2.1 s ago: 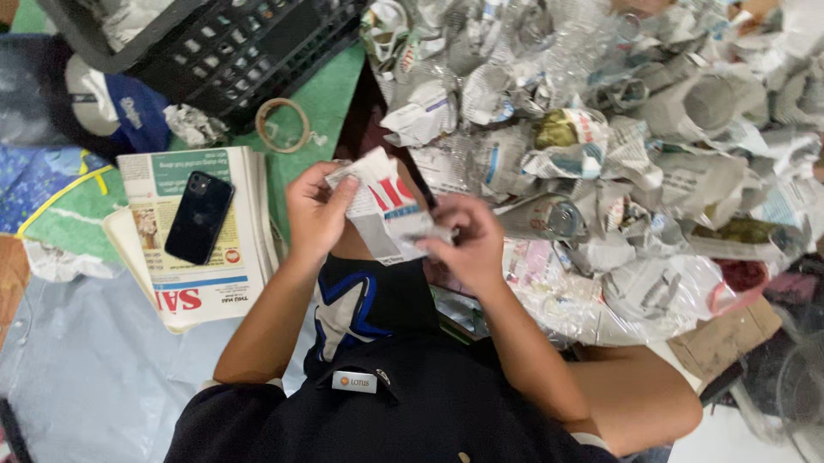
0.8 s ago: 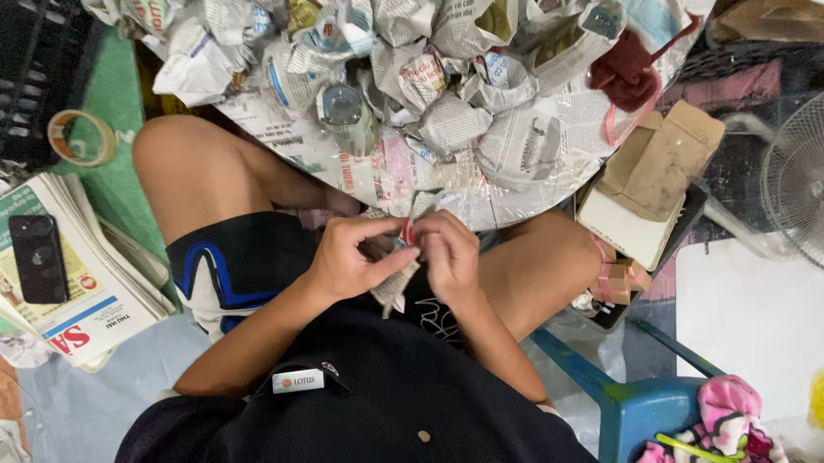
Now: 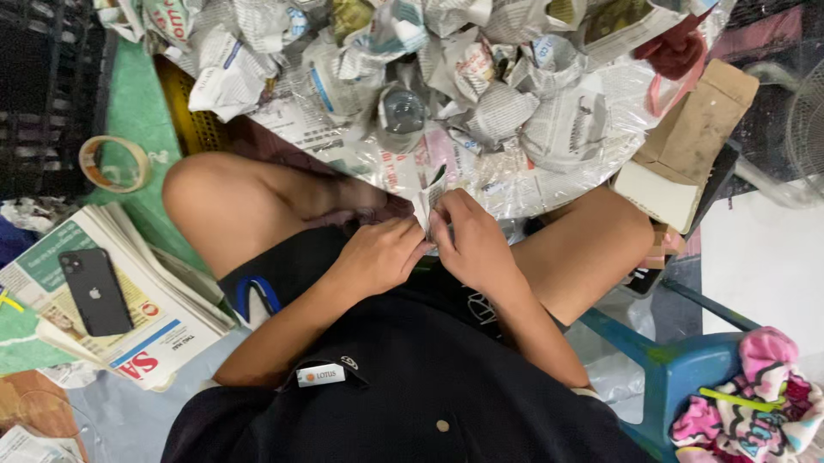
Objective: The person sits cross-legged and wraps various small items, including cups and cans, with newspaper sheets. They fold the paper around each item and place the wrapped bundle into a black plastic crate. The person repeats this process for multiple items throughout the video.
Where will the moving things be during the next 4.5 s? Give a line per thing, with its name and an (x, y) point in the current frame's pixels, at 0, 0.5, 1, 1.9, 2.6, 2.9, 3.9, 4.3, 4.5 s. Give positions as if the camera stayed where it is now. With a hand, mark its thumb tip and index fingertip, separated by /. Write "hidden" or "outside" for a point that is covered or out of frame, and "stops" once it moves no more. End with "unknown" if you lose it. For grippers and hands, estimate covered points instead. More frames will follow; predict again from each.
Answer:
newspaper sheet with red masthead: (427, 206) (407, 232) (375, 223) (226, 205) (241, 213) (242, 212) (240, 209) (251, 217) (253, 223)
left hand: (430, 249)/(423, 232) (383, 242)/(381, 233) (213, 243)/(225, 233) (244, 238)/(209, 201) (257, 238)/(226, 201) (262, 237)/(230, 202) (264, 239)/(230, 200) (264, 240)/(240, 210) (282, 255)/(273, 230)
right hand: (431, 216)/(442, 214) (435, 229)/(437, 224) (500, 222)/(492, 199) outside outside outside outside outside outside

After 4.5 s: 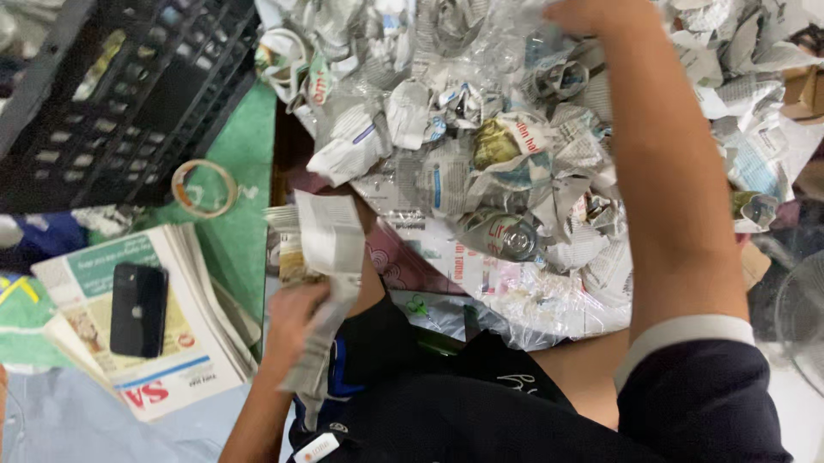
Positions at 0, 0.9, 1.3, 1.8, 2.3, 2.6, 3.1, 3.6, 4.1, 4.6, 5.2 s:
newspaper sheet with red masthead: (315, 277) (342, 278) (344, 284) (340, 309) (339, 319) (335, 322) (337, 331) (333, 326) stops
tall clear drinking glass: (538, 28) (333, 276) (341, 222) (317, 257) (320, 280) (324, 274) (329, 293) hidden hidden hidden hidden
left hand: (334, 313)/(333, 289) (377, 343)/(332, 293) (296, 327)/(264, 308) (289, 366)/(287, 364) (274, 315)/(271, 290) (291, 277)/(278, 244) (310, 318)/(288, 270) (294, 352)/(290, 325) (296, 346)/(300, 312) (309, 352)/(296, 317) (318, 371)/(327, 366)
right hand: (545, 18)/(559, 17) (372, 284)/(371, 247) (376, 233)/(379, 201) (347, 271)/(351, 234) (342, 304)/(351, 254) (346, 304)/(346, 262) (357, 302)/(355, 250) (376, 334)/(364, 328) (363, 348)/(343, 299) (361, 340)/(330, 309) (376, 353)/(345, 313)

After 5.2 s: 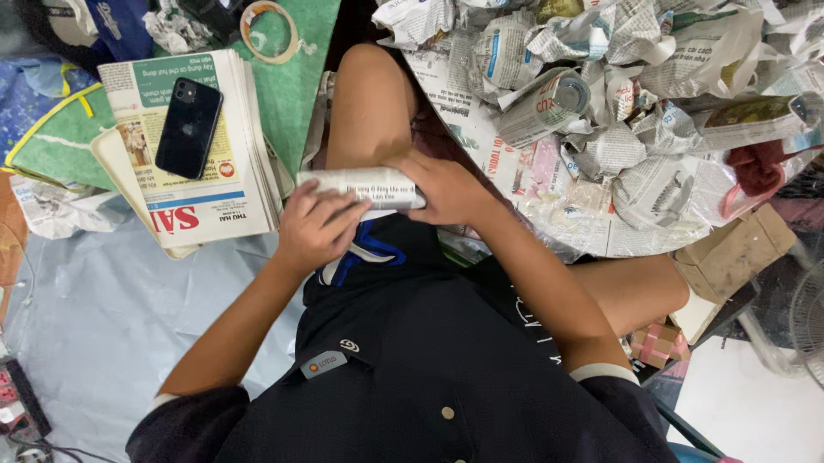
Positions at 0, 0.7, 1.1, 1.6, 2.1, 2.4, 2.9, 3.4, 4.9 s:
newspaper sheet with red masthead: (363, 189) (409, 185) outside outside outside outside outside stops
left hand: (350, 220)/(363, 205) (397, 178)/(388, 158) outside outside outside outside outside unknown
right hand: (407, 216)/(386, 164) (458, 196)/(446, 178) (582, 141)/(612, 84) (531, 156)/(548, 126) (523, 156)/(540, 131) (516, 155)/(530, 129) (420, 152)/(420, 119) (360, 138)/(351, 113) (381, 158)/(378, 127)

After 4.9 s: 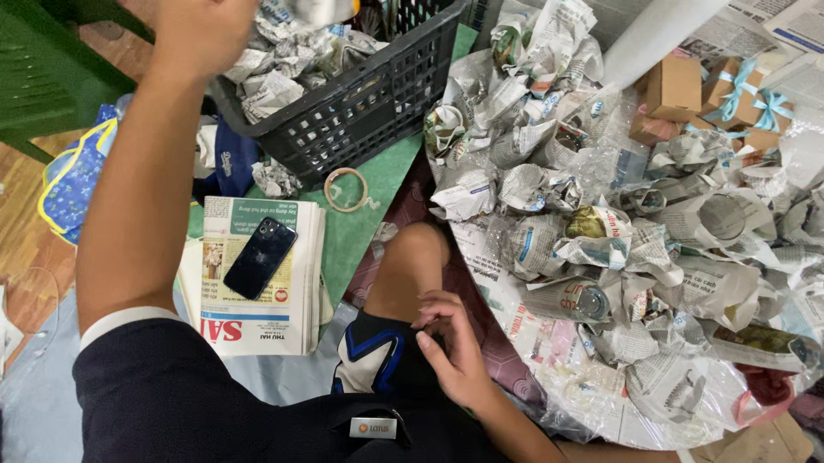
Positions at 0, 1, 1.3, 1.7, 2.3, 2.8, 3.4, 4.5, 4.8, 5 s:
newspaper sheet with blue headline: hidden hidden hidden (431, 100) (524, 381) (506, 385) (511, 418) (518, 377) (531, 375) (508, 375)
right hand: (419, 339)/(422, 314) (390, 356)/(389, 330) (406, 341)/(408, 318) (462, 320)/(466, 290) (546, 397)/(557, 371) (528, 414)/(533, 416) (525, 446)/(544, 394) (517, 401)/(526, 368) (549, 416)/(570, 390) (532, 397)/(558, 380)

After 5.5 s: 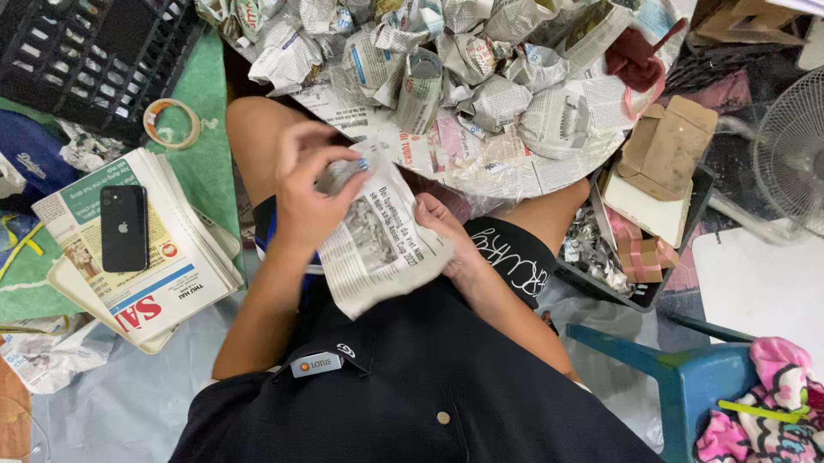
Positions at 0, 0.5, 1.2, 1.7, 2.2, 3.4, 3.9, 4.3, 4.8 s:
newspaper sheet with blue headline: (377, 234) (364, 258) (365, 240) (357, 239) (345, 199) (271, 204) (282, 204) (296, 200) (293, 222)
left hand: (364, 178)/(350, 167) (384, 222)/(375, 216) (375, 232)/(378, 225) (367, 227)/(369, 208) (344, 236)/(348, 211) (264, 169)/(238, 148) (303, 214)/(286, 171) (336, 216)/(308, 167) (346, 220)/(305, 182)
right hand: (420, 205)/(410, 209) (381, 238)/(397, 224) (373, 245)/(392, 226) (378, 240)/(389, 179) (373, 218)/(401, 179) unknown

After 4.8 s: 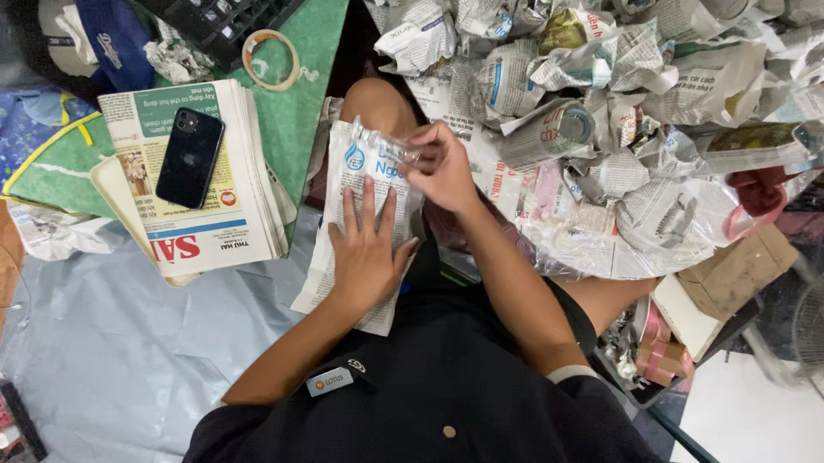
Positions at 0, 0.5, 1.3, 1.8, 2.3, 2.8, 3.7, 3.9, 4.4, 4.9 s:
newspaper sheet with blue headline: (363, 225) (364, 242) (372, 238) (367, 229) (359, 225) (360, 229) (373, 263) (374, 270) (369, 276) (480, 260)
small clear glass: (393, 149) (390, 173) (390, 169) (383, 169) hidden hidden hidden hidden hidden hidden
left hand: (415, 242)/(391, 190) (381, 178)/(368, 144) (371, 191)/(380, 144) (363, 176)/(365, 170) (354, 183)/(361, 152) (352, 191)/(350, 181) (360, 255)/(369, 232) (357, 273)/(364, 263) (353, 289)/(346, 262) (454, 263)/(454, 251)
right hand: (398, 170)/(414, 143) (394, 188)/(409, 168) (395, 191)/(405, 162) (395, 189)/(397, 168) (394, 194)/(395, 162) (395, 207)/(393, 189) (391, 268)/(383, 239) (390, 303)/(383, 269) (398, 302)/(387, 281) (505, 265)/(518, 245)

